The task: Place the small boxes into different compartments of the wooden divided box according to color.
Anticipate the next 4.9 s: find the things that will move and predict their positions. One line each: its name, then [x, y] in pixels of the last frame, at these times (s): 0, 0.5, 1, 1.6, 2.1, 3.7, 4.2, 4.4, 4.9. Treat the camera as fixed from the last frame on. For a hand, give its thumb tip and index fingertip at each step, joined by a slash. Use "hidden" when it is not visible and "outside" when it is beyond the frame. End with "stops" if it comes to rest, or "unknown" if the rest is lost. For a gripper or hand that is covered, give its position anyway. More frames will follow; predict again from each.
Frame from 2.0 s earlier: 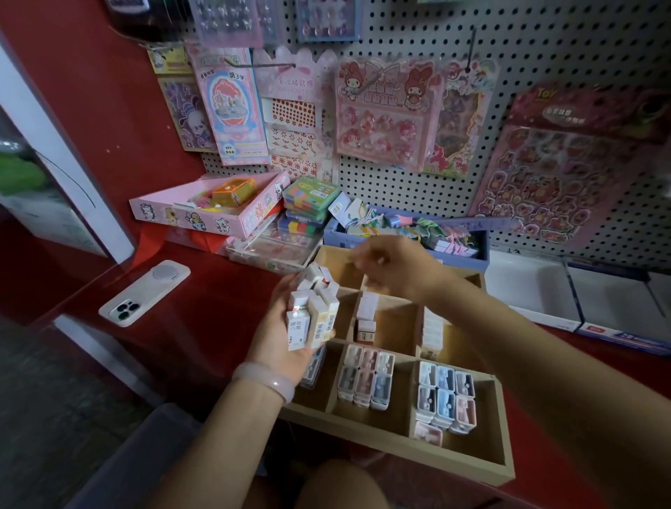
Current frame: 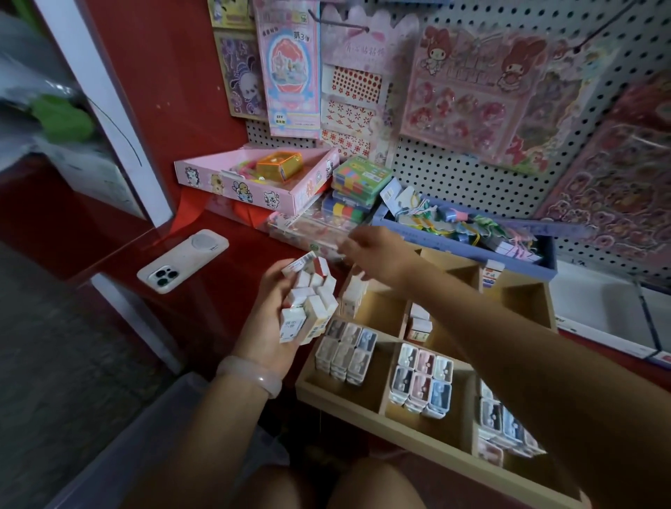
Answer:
bunch of small boxed erasers: hidden [323, 305] [313, 301] [286, 300] [286, 304] hidden [351, 333] [358, 337] [373, 343]
white boxed eraser: hidden [312, 251] [340, 218] [362, 283] [357, 295] hidden hidden hidden hidden
red and white boxed eraser: hidden [324, 267] [321, 265] [294, 263] [294, 266] [439, 303] [423, 322] [419, 323] [428, 333]
right hand: [337, 239]/[341, 255] [315, 244]/[317, 256] [351, 211]/[343, 227] [364, 289]/[364, 281] [362, 299]/[365, 294] [425, 288]/[430, 278] [414, 327]/[426, 318] [408, 330]/[423, 321] [415, 282]/[411, 288]

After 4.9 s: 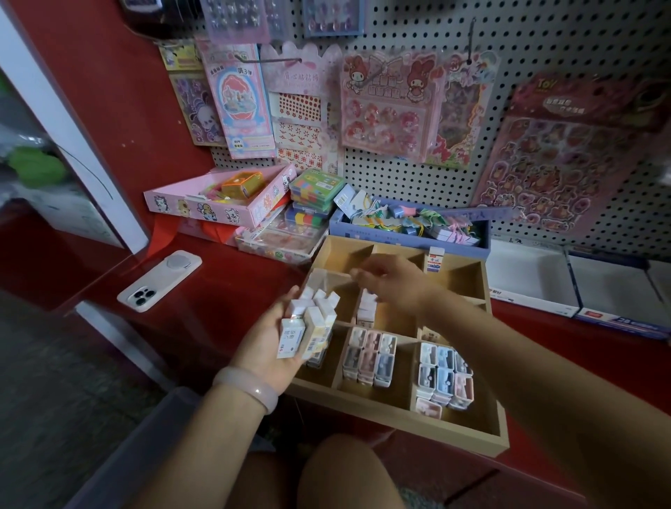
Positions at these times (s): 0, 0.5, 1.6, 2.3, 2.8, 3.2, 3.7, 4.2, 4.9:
bunch of small boxed erasers: [308, 322] [356, 318] hidden [372, 328] [374, 322] [367, 322] [366, 324] [393, 329] [418, 332]
cream boxed eraser: hidden [383, 310] [435, 326] [437, 329] [439, 331] [439, 331] [439, 331] [439, 331] hidden
yellow boxed eraser: hidden hidden hidden hidden [426, 298] [474, 297] [454, 297] [461, 301] [472, 308]
yellow boxed eraser: hidden hidden hidden hidden hidden hidden [378, 295] [408, 296] [472, 421]
left hand: [308, 286]/[323, 293] [324, 258]/[342, 267] unknown
right hand: [349, 270]/[350, 277] [360, 285]/[354, 293] [429, 319]/[429, 315] [409, 284]/[394, 296] [430, 284]/[426, 282] [480, 282]/[475, 272] [446, 294]/[446, 275] [422, 288]/[404, 285] [472, 388]/[470, 382]

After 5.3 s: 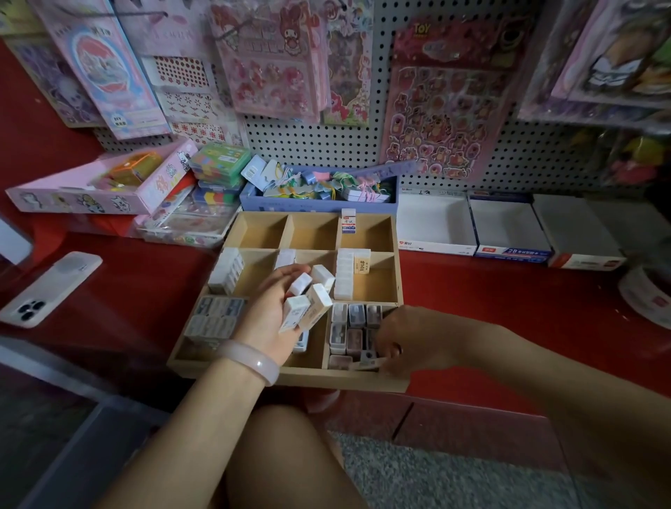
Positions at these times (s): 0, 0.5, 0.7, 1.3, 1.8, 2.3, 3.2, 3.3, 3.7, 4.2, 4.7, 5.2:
bunch of small boxed erasers: [308, 298] [335, 323] [333, 331] [287, 306] [278, 302] [281, 297] [300, 293] [298, 292] [279, 293] [266, 288] [267, 290] hidden
yellow boxed eraser: [369, 364] [332, 273] [335, 282] [366, 258] [361, 258] hidden hidden hidden hidden hidden hidden hidden
yellow boxed eraser: hidden hidden hidden [304, 294] [295, 293] [310, 290] [364, 262] [362, 265] [362, 267] [361, 270] hidden hidden
yellow boxed eraser: hidden hidden hidden [294, 307] [276, 307] [288, 295] [307, 291] [305, 291] [298, 293] [372, 242] [361, 266] [358, 271]
white boxed eraser: hidden hidden hidden [275, 315] [261, 309] [272, 300] [289, 293] [286, 292] [276, 293] [272, 290] [277, 289] [294, 296]
red, white and blue boxed eraser: hidden hidden hidden hidden hidden hidden hidden hidden hidden [249, 276] [255, 291] [269, 295]
left hand: [305, 266]/[310, 265] [338, 281]/[347, 279] [338, 287]/[347, 278] [285, 275]/[311, 277] [276, 276]/[310, 278] [282, 262]/[313, 269] [300, 272]/[313, 266] [297, 271]/[312, 267] [282, 270]/[305, 263] [276, 270]/[275, 274] [276, 281]/[289, 271] [287, 288]/[301, 269]
right hand: [374, 361]/[376, 354] [345, 274]/[346, 294] [345, 271]/[363, 291] [371, 252]/[370, 246] [357, 255]/[366, 237] [306, 281]/[309, 275] [358, 267]/[364, 244] [355, 261]/[364, 239] [305, 305]/[298, 279] [374, 239]/[377, 227] [360, 271]/[368, 265] [304, 315]/[294, 283]

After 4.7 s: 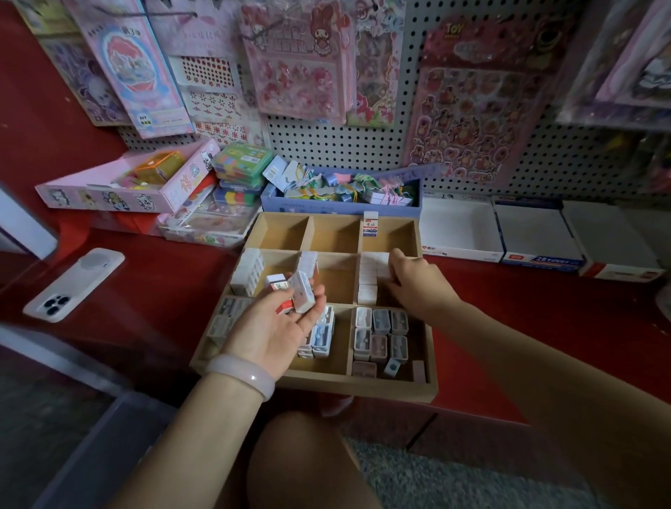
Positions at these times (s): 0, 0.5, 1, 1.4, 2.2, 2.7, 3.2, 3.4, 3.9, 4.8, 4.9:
yellow boxed eraser: [386, 271] [386, 276] [386, 282] stops
white boxed eraser: [302, 292] [321, 300] [262, 258] [230, 280] [228, 280] [234, 279] [234, 280] [236, 282] [237, 281] hidden hidden
red, white and blue boxed eraser: [280, 294] [294, 298] [210, 306] [145, 316] [156, 314] [142, 320] [133, 324] [137, 325] [132, 323] [254, 272] [301, 231]
left hand: [302, 284]/[314, 274] [314, 292]/[327, 273] [229, 295]/[235, 284] [168, 303]/[176, 290] [181, 299]/[189, 284] [168, 304]/[178, 288] [159, 307]/[169, 290] [162, 309]/[173, 291] [157, 308]/[168, 290] [233, 279]/[262, 281] [228, 278]/[251, 275]
right hand: [384, 276]/[393, 269] [331, 320]/[320, 286] [264, 244]/[268, 238] [223, 261]/[231, 254] [231, 271]/[228, 263] [238, 277]/[244, 274] [231, 281]/[238, 271] [240, 283]/[247, 280] [244, 253]/[236, 264] [268, 268]/[266, 260] [304, 229]/[306, 219]

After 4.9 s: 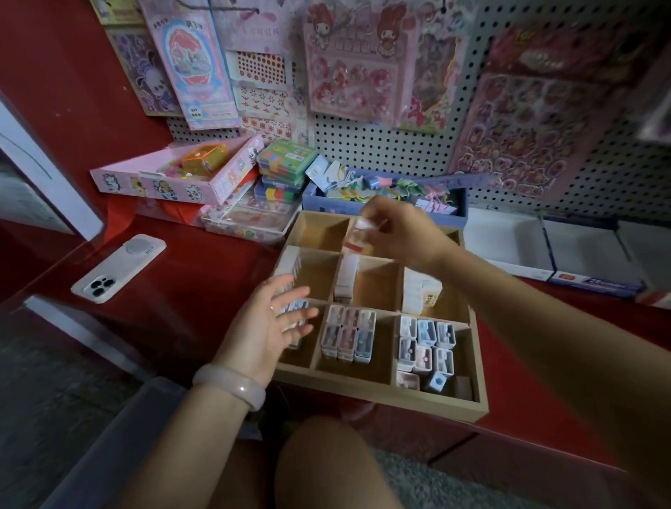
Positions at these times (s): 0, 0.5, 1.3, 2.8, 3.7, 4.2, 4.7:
red, white and blue boxed eraser: [360, 235] [344, 286] [347, 291] stops
blue pencil sharpener: [437, 382] [437, 382] [437, 382] [437, 380] [418, 354] [430, 361] [423, 354]
pink pencil sharpener: [462, 387] [462, 387] [462, 387] [462, 387] [464, 384] [466, 365] [457, 363]
left hand: [278, 276]/[299, 275] [251, 283]/[272, 270] [262, 287]/[284, 274] [422, 400]/[439, 383] [419, 361]/[421, 339] [432, 347]/[423, 336] [424, 352]/[424, 354]
right hand: [356, 233]/[358, 222] [336, 285]/[339, 273] [359, 286]/[338, 284] [459, 378]/[459, 358] [458, 387]/[465, 370] [461, 349]/[463, 347] [464, 353]/[462, 354]

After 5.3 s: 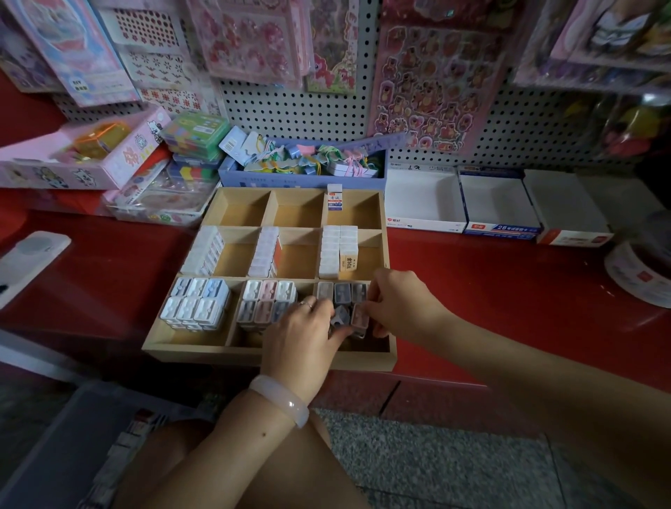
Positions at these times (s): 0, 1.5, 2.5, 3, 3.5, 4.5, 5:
left hand: [350, 341]/[327, 331] [347, 335]/[336, 311] [345, 339]/[318, 314] outside outside outside outside
right hand: [361, 302]/[369, 299] [377, 263]/[344, 292] [383, 256]/[360, 272] outside [74, 505]/[77, 504] outside [136, 496]/[137, 508]

